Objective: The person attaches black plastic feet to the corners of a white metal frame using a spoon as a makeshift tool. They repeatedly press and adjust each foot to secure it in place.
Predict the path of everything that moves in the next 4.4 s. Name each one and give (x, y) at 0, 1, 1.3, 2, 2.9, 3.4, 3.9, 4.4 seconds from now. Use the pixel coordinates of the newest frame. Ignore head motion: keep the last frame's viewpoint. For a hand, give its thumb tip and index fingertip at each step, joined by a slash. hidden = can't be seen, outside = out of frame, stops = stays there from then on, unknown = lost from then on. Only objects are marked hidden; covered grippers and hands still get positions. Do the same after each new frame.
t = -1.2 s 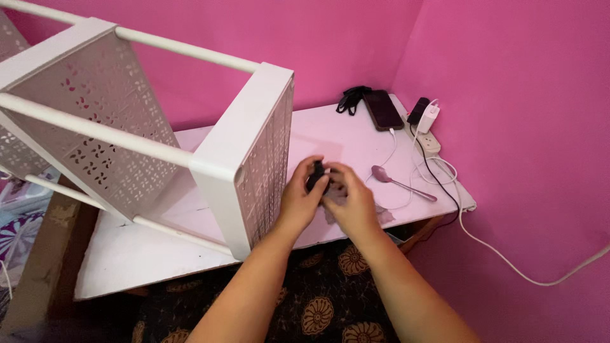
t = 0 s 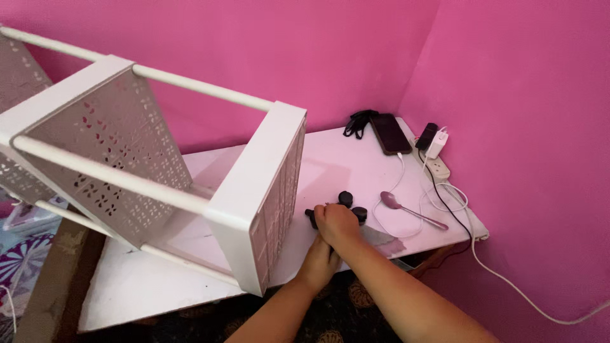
black plastic caster wheel: hidden (335, 250) (332, 225) (384, 177) (343, 239) (360, 224) (373, 215) (386, 201)
small clear plastic bag: (374, 237) (372, 236) (347, 233) (367, 234) (366, 234) (355, 235) stops
left hand: (341, 248)/(341, 228) (344, 251)/(342, 223) (326, 211)/(328, 208) (364, 192)/(359, 173) (336, 242)/(327, 223) (349, 229)/(341, 210) (361, 255)/(348, 222) (362, 262)/(334, 208)
right hand: (321, 205)/(326, 219) (332, 209)/(331, 224) (352, 199)/(341, 202) (386, 180)/(383, 161) (334, 240)/(337, 228) (351, 227)/(356, 214) (363, 219)/(365, 209) (374, 202)/(378, 195)

